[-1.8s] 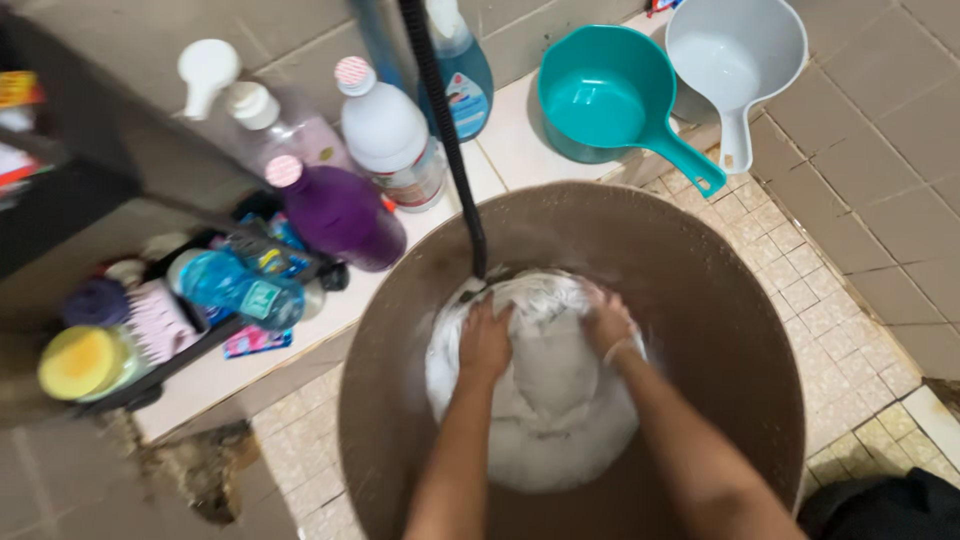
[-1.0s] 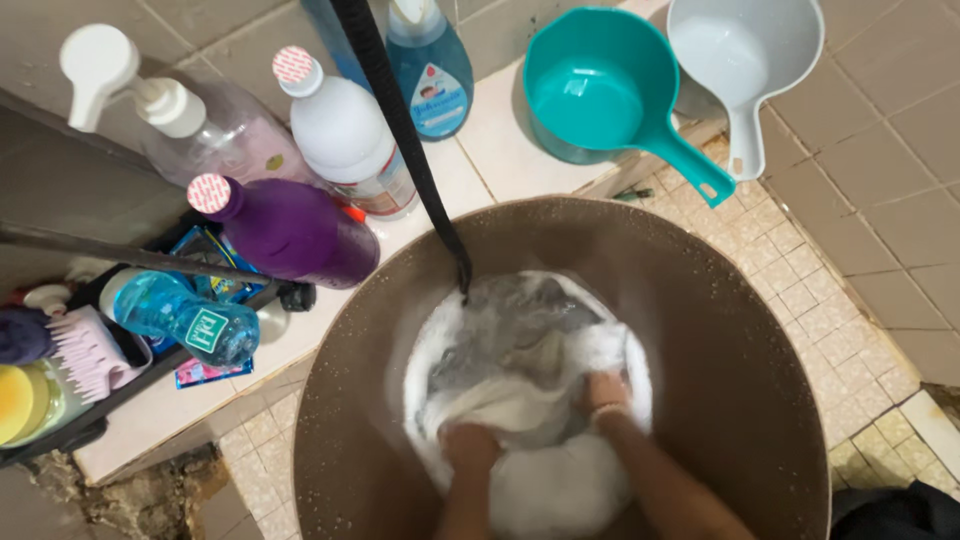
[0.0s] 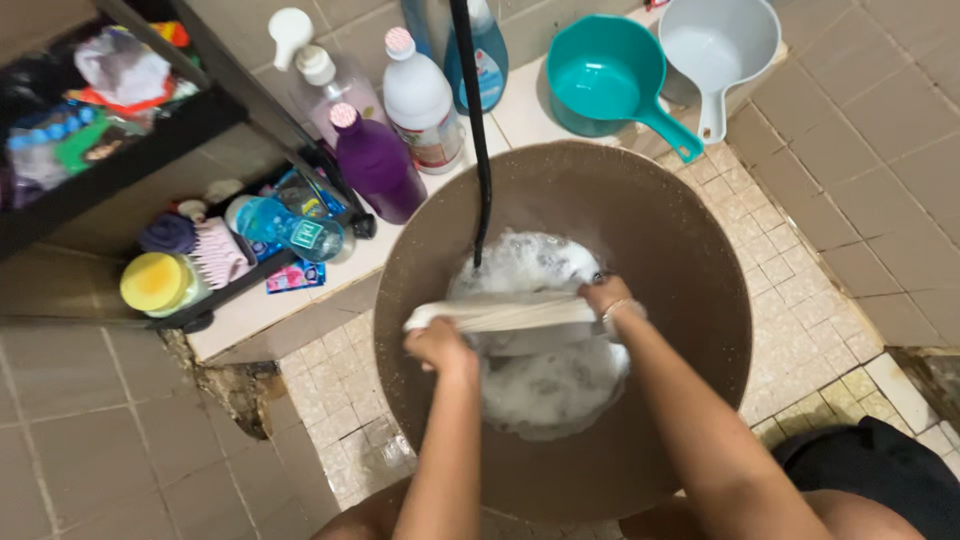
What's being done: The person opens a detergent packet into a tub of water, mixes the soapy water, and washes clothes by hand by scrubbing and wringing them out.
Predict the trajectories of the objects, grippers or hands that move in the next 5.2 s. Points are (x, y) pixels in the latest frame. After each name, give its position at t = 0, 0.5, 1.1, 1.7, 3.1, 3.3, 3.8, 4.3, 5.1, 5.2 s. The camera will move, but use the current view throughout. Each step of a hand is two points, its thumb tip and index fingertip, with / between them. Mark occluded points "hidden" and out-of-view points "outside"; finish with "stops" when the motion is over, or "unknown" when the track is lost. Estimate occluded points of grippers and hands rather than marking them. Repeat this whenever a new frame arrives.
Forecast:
small white cloth: (510, 320) (524, 311) (528, 343) (494, 348) (524, 334) (523, 337) (523, 336) (516, 349) (530, 300) (532, 298)
left hand: (446, 323)/(445, 315) (511, 324)/(505, 284) (507, 311)/(489, 307) (502, 330)/(508, 318) (523, 351)/(506, 306) (502, 363)/(486, 333) (507, 327)/(497, 322) (493, 331)/(501, 323) (453, 295)/(453, 279) (473, 302)/(471, 281)
right hand: (581, 286)/(591, 287) (553, 321)/(556, 294) (551, 332)/(548, 321) (499, 333)/(498, 338) (524, 347)/(537, 312) (554, 355)/(543, 320) (554, 326)/(544, 308) (520, 300)/(521, 312) (587, 290)/(594, 262) (578, 295)/(575, 265)

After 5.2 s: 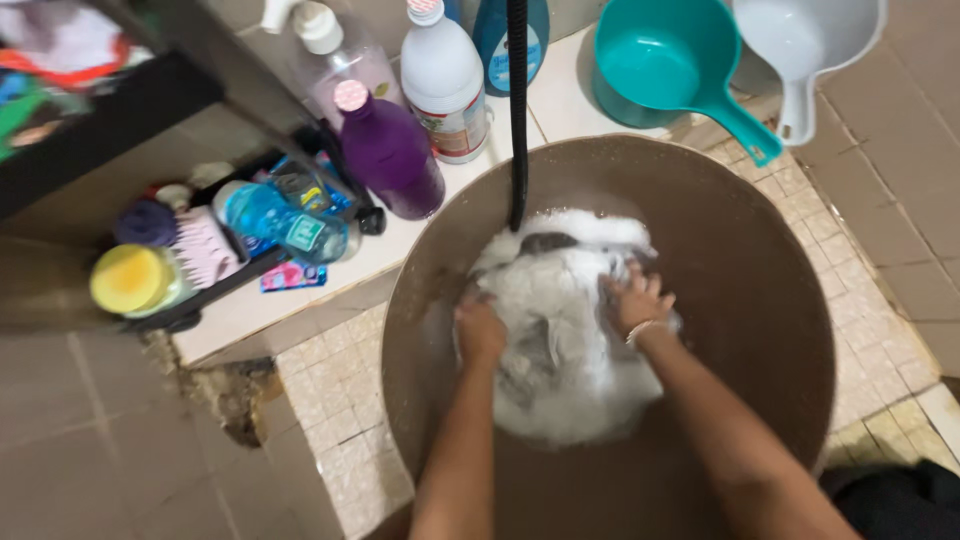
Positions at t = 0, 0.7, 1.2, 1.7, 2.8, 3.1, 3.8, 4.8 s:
small white cloth: (552, 312) (554, 352) (534, 363) (544, 364) (540, 370) (537, 347) (531, 356) (605, 350)
left hand: (485, 313)/(485, 289) (532, 365)/(519, 343) (520, 320)/(531, 320) (498, 358)/(513, 346) (500, 378)/(487, 339) (524, 361)/(500, 341) (505, 341)/(520, 322) (535, 339)/(564, 318)
right hand: (603, 312)/(601, 277) (583, 364)/(587, 353) (534, 354)/(528, 364) (570, 326)/(576, 338) (586, 382)/(587, 355) (578, 374)/(579, 349) (517, 346)/(520, 337) (659, 365)/(656, 291)

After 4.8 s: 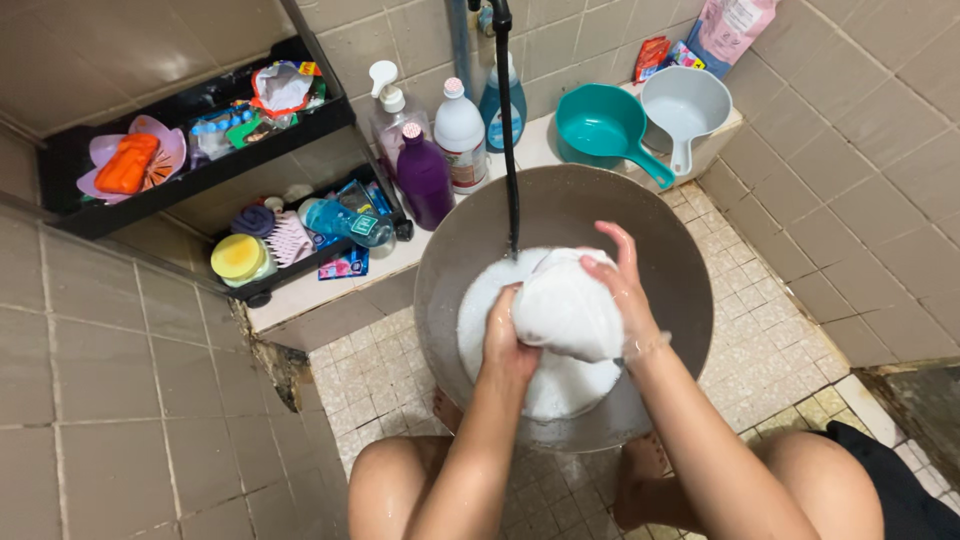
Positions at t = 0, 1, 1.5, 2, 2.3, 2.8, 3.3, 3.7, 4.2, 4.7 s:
small white cloth: (569, 306) (584, 320) (565, 356) (600, 229) (591, 131) (591, 131) (591, 131) hidden hidden hidden
black garment: (893, 480) (893, 480) (893, 480) (893, 480) (893, 480) (893, 480) (893, 480) outside outside outside
left hand: (514, 282)/(534, 273) (578, 300)/(570, 311) (646, 401)/(634, 411) (576, 242)/(547, 204) (581, 256)/(558, 223) (838, 385)/(845, 368) (953, 529)/outside (851, 505)/(881, 505) (803, 524)/(880, 531) (803, 528)/(893, 527)
right hand: (585, 274)/(584, 238) (594, 284)/(581, 282) (557, 355)/(557, 356) (646, 194)/(616, 196) (682, 105)/(673, 113) (872, 459)/(881, 442) outside (740, 529)/(743, 520) (752, 508)/(771, 502) (751, 518)/(783, 524)

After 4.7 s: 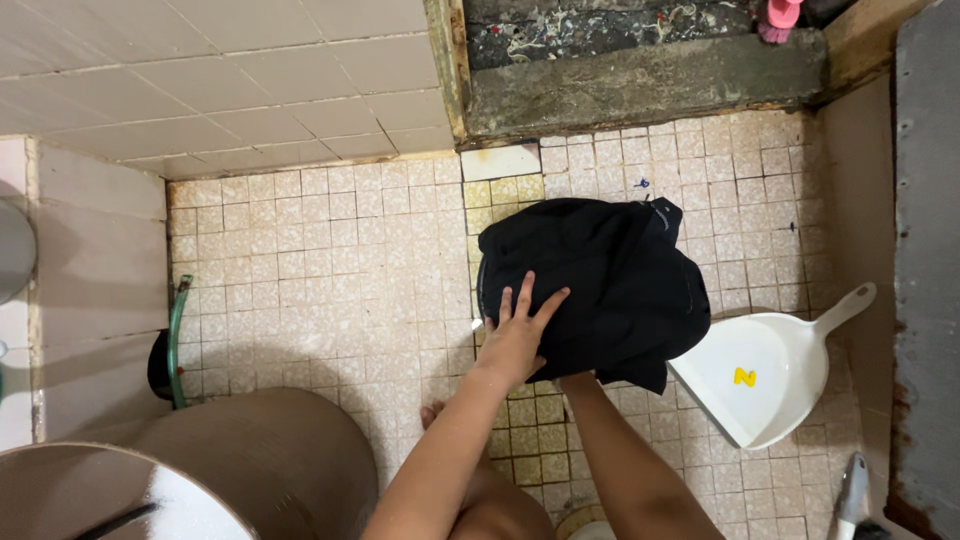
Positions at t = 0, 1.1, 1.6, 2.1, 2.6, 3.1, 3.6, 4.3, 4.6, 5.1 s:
white garment with black stripe: hidden (573, 401) (569, 417) (597, 439) (636, 479) (596, 450) (572, 324) (477, 346) (435, 360) (89, 485)
black garment: (594, 291) (606, 301) (604, 316) (610, 320) (610, 321) (598, 299) (642, 385) stops
left hand: (538, 364)/(566, 288) (534, 350)/(546, 278) (533, 361)/(546, 292) (534, 360)/(554, 296) (532, 360)/(551, 296) (539, 362)/(557, 304) (558, 385)/(564, 343) (396, 315)/(426, 292) (352, 416)/(321, 343) (220, 499)/(253, 438)
right hand: (537, 330)/(554, 298) (599, 400)/(580, 377) (585, 417)/(636, 389) (633, 444)/(625, 424) outside/(744, 513) (696, 444)/(634, 377) (587, 235)/(579, 213) (507, 371)/(489, 339) (467, 341)/(444, 337) outside

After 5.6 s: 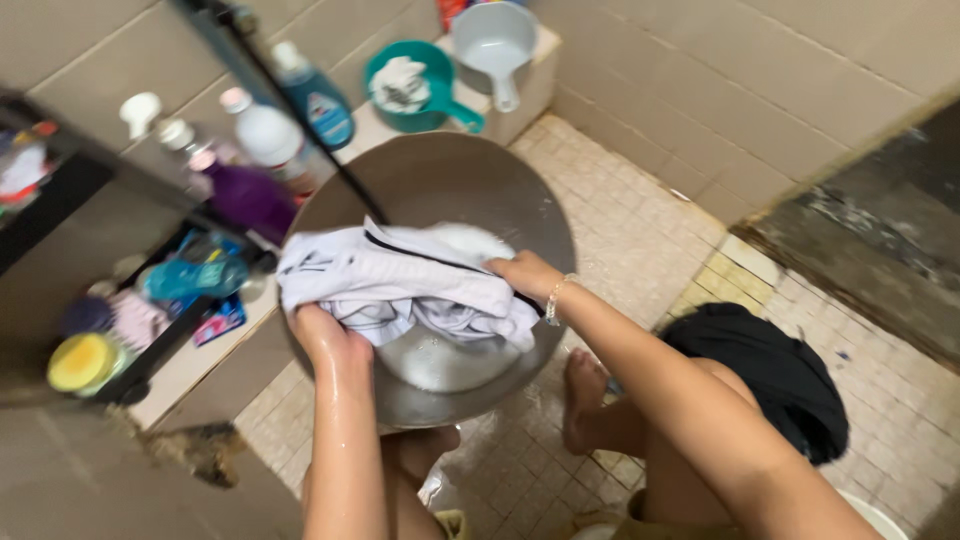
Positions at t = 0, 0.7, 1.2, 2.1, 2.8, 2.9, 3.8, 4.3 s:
white garment with black stripe: (402, 288) (454, 298) (455, 315) (458, 297) (416, 205) (435, 259) (481, 335) (463, 293)
left hand: (296, 273)/(315, 249) (386, 292)/(376, 271) (436, 325)/(439, 298) (418, 288)/(415, 288) (337, 181)/(338, 177) (361, 234)/(356, 232) (440, 319)/(438, 305) (437, 273)/(433, 264)
right hand: (487, 261)/(501, 272) (498, 294)/(490, 273) (476, 344)/(469, 286) (477, 263)/(479, 254) (434, 108)/(425, 97) (466, 182)/(469, 164) (484, 309)/(480, 282) (458, 256)/(454, 248)

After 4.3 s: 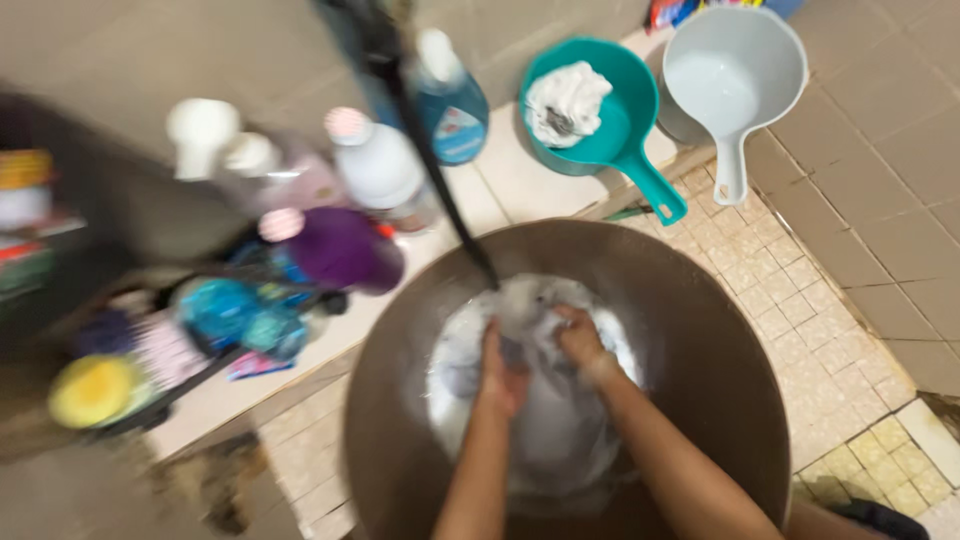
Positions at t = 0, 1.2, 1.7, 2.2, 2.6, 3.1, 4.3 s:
white garment with black stripe: (547, 390) (528, 462) (570, 416) (624, 443) (576, 506) outside (570, 416)
left hand: (523, 351)/(521, 336) (508, 415)/(522, 431) (532, 425)/(515, 424) (599, 446)/(596, 424) (490, 395)/(514, 438) (560, 446)/(573, 504) (471, 411)/(497, 368)
right hand: (557, 340)/(553, 323) (570, 415)/(553, 343) (630, 334)/(604, 342) (685, 343)/(675, 333) (614, 470)/(602, 464) outside (607, 434)/(589, 403)

